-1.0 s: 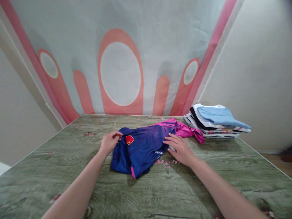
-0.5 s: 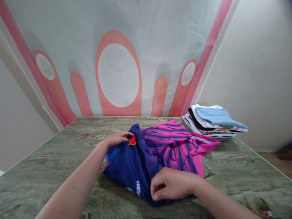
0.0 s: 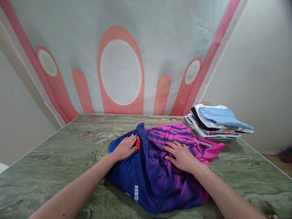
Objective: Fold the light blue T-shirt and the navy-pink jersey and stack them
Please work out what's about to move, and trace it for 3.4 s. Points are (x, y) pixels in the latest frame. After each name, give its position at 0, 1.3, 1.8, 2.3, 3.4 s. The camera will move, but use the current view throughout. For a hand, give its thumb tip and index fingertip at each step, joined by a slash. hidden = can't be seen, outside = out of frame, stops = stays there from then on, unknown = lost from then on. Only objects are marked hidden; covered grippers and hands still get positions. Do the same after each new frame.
navy-pink jersey: (160, 164) (163, 165) (168, 168) (171, 171) (155, 159)
left hand: (135, 146)/(138, 137) (134, 133)/(135, 130) (168, 143)/(171, 141) (172, 143)/(171, 138) (143, 146)/(142, 135)
right hand: (166, 156)/(164, 148) (169, 139)/(172, 132) (169, 142)/(168, 134) (168, 142)/(167, 132) (170, 138)/(171, 131)

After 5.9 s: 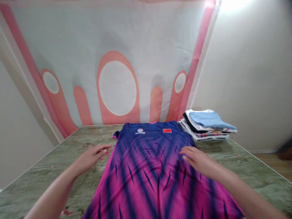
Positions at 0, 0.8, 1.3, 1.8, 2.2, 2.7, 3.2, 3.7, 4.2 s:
navy-pink jersey: (156, 166) (149, 160) (152, 164) (150, 147) (150, 150) (152, 150) (150, 153) (150, 156) (149, 157)
left hand: (115, 146)/(119, 143) (122, 135)/(122, 131) (119, 169)/(124, 157) (144, 157)/(146, 148) (130, 191)/(134, 181) (130, 182)/(137, 178) (97, 195)/(108, 188) (147, 182)/(154, 176) (163, 189)/(171, 175)
right hand: (185, 157)/(181, 155) (165, 140)/(164, 135) (195, 161)/(189, 152) (171, 157)/(167, 149) (181, 174)/(176, 170) (163, 182)/(156, 181) (159, 201)/(163, 199) (161, 206)/(160, 206) (217, 191)/(209, 181)

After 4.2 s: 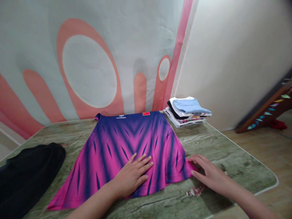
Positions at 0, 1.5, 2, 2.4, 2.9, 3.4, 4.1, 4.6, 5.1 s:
navy-pink jersey: (133, 149) (138, 151) (137, 151) (136, 156) (138, 153) (138, 157) stops
left hand: (147, 178)/(154, 164) (88, 173)/(89, 164) (61, 190)/(60, 197) unknown
right hand: (193, 169)/(188, 161) (155, 145)/(153, 138) (155, 145)/(153, 139) (157, 152)/(153, 144) (168, 150)/(165, 142) (185, 170)/(178, 156) (160, 126)/(161, 122) (158, 131)/(157, 125) (154, 138)/(152, 132)

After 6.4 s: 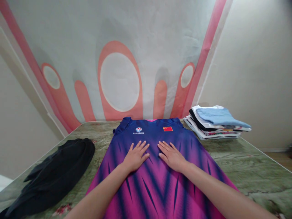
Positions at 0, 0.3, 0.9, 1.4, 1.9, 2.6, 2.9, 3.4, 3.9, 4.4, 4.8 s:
navy-pink jersey: (157, 164) (158, 166) (157, 163) (158, 161) (157, 162) (173, 173) (172, 173) (168, 170) (148, 164) (145, 165) (142, 161)
left hand: (150, 155)/(151, 145) (125, 153)/(126, 144) (126, 155)/(126, 144) (126, 157)/(128, 147) (129, 157)/(129, 147) (136, 175)/(138, 160) (137, 170)/(138, 155) (163, 158)/(161, 148) (149, 180)/(150, 175) (111, 157)/(115, 150) (131, 137)/(133, 133)
right hand: (160, 155)/(157, 145) (182, 149)/(180, 141) (187, 149)/(186, 141) (198, 145)/(199, 140) (192, 143)/(192, 145) (221, 161)/(215, 159) (208, 155)/(204, 152) (164, 129)/(163, 128) (163, 138)/(160, 136) (169, 152)/(167, 148) (169, 140)/(168, 140)

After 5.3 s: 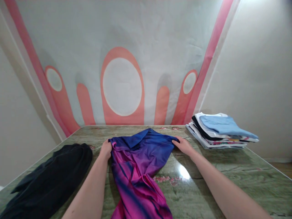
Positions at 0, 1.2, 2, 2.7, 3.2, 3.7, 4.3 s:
navy-pink jersey: (139, 170) (150, 169) (132, 167) (156, 177) (156, 174) (155, 166) (155, 167)
left hand: (119, 139)/(117, 141) (153, 163)/(153, 163) (102, 180)/(109, 168) (85, 205)/(98, 199) (128, 148)/(131, 147) (125, 143)/(123, 138) (134, 143)/(138, 140)
right hand: (173, 141)/(173, 141) (176, 164)/(180, 170) outside/(146, 211) unknown

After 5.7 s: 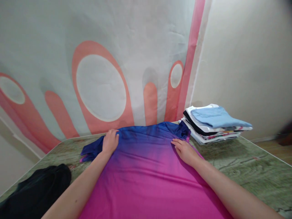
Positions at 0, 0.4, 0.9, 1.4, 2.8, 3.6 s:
navy-pink jersey: (148, 170) (148, 180) (145, 187) (144, 186) (146, 186) (151, 177)
left hand: (118, 136)/(117, 133) (116, 148)/(116, 142) (115, 193)/(120, 175) unknown
right hand: (177, 147)/(171, 143) (177, 148)/(175, 141) (165, 199)/(156, 180) (162, 174)/(156, 167) outside (171, 147)/(168, 140)

